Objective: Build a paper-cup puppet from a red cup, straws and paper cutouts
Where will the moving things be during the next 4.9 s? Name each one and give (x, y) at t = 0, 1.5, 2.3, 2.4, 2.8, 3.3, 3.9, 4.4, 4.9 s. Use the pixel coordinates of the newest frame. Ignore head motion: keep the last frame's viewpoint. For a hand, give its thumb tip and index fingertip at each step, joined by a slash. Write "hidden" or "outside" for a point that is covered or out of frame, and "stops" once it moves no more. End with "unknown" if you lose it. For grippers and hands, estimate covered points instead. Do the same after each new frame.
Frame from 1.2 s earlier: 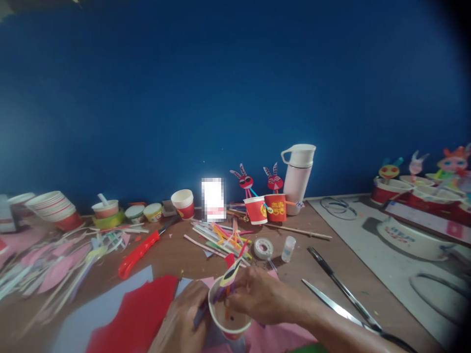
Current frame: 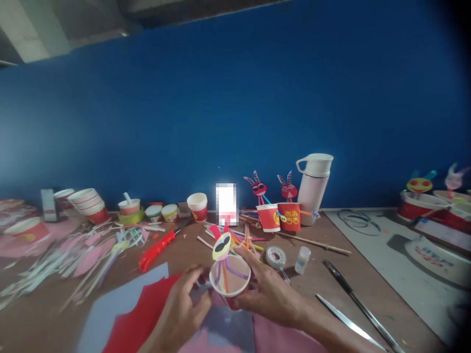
red paper-cup puppet with yellow face and straws: (230, 279) (222, 298) (228, 280) (232, 273) (230, 282) (235, 277) (242, 287) (236, 297) (243, 287)
left hand: (207, 289)/(212, 272) (222, 292)/(227, 283) (202, 273)/(208, 264) (203, 272)/(207, 259) (198, 276)/(221, 270) (214, 286)/(229, 278) (221, 296)/(228, 285) (219, 287)/(225, 280) unknown
right hand: (238, 308)/(232, 250) (234, 324)/(219, 258) (236, 305)/(234, 244) (237, 297)/(236, 243) (233, 307)/(235, 251) (245, 301)/(242, 244) (245, 270)/(238, 271) (244, 275)/(233, 278) (245, 273)/(238, 279)

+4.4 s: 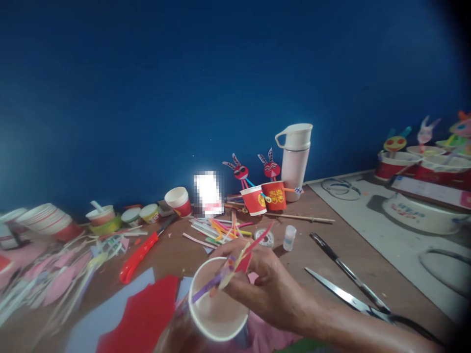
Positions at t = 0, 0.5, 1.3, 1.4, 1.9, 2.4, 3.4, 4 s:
red paper-cup puppet with yellow face and straws: (219, 299) (219, 294) (214, 278) (216, 277) (218, 273) (214, 276) (212, 292) (211, 310)
right hand: (218, 282)/(203, 291) (222, 276)/(212, 286) (214, 338)/(208, 239) (213, 325)/(209, 238) (216, 305)/(214, 235) (213, 310)/(210, 248) (220, 331)/(210, 248) (216, 340)/(204, 263)

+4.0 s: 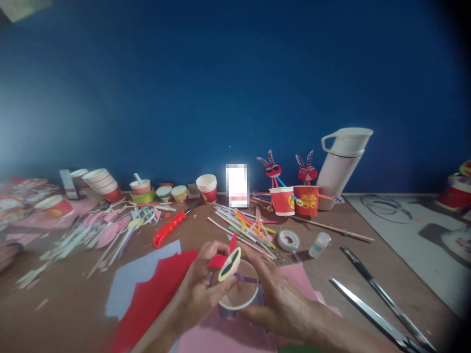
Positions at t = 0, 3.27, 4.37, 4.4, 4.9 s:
red paper-cup puppet with yellow face and straws: (236, 286) (221, 236) stops
pink paper sheet with cut-out edges: (221, 337) (221, 337) (221, 337) (221, 337) outside
right hand: (240, 312)/(237, 244) (310, 339)/(295, 325) (316, 323)/(306, 316) (315, 325)/(305, 317) (312, 338)/(301, 339)

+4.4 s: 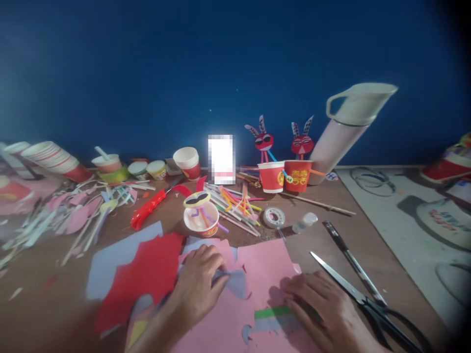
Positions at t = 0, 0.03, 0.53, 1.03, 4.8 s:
pink paper sheet with cut-out edges: (217, 322) (217, 322) outside outside (289, 289)
left hand: (227, 274)/(226, 275) (227, 273)/(226, 276) (215, 295)/(220, 293) (219, 319)/(221, 328) (282, 345)/outside
right hand: (293, 298)/(284, 291) (292, 299)/(283, 292) (287, 312)/(277, 311) (276, 324)/(268, 319) unknown

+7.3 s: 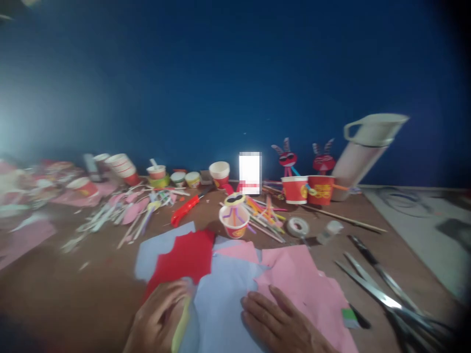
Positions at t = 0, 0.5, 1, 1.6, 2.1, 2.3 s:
small translucent glue bottle: (330, 232) (330, 232) (330, 229) (267, 298) (256, 300) (255, 298)
right hand: (261, 340)/(244, 316) (276, 335)/(265, 319) (326, 235)/(327, 226) (263, 308)/(256, 296) (262, 306)/(253, 300) (260, 305)/(253, 302)

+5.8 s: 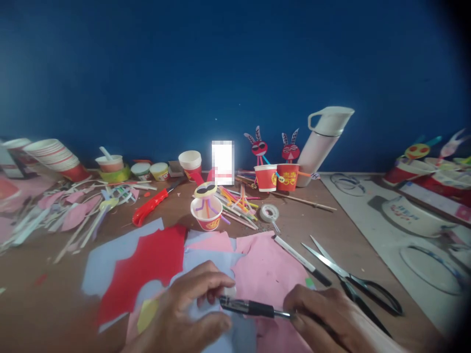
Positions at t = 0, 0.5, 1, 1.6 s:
black pen cap: (234, 305) (216, 278) (206, 264) (203, 252)
left hand: (228, 310)/(234, 292) outside (204, 267)/(210, 259) (224, 300)/(227, 278)

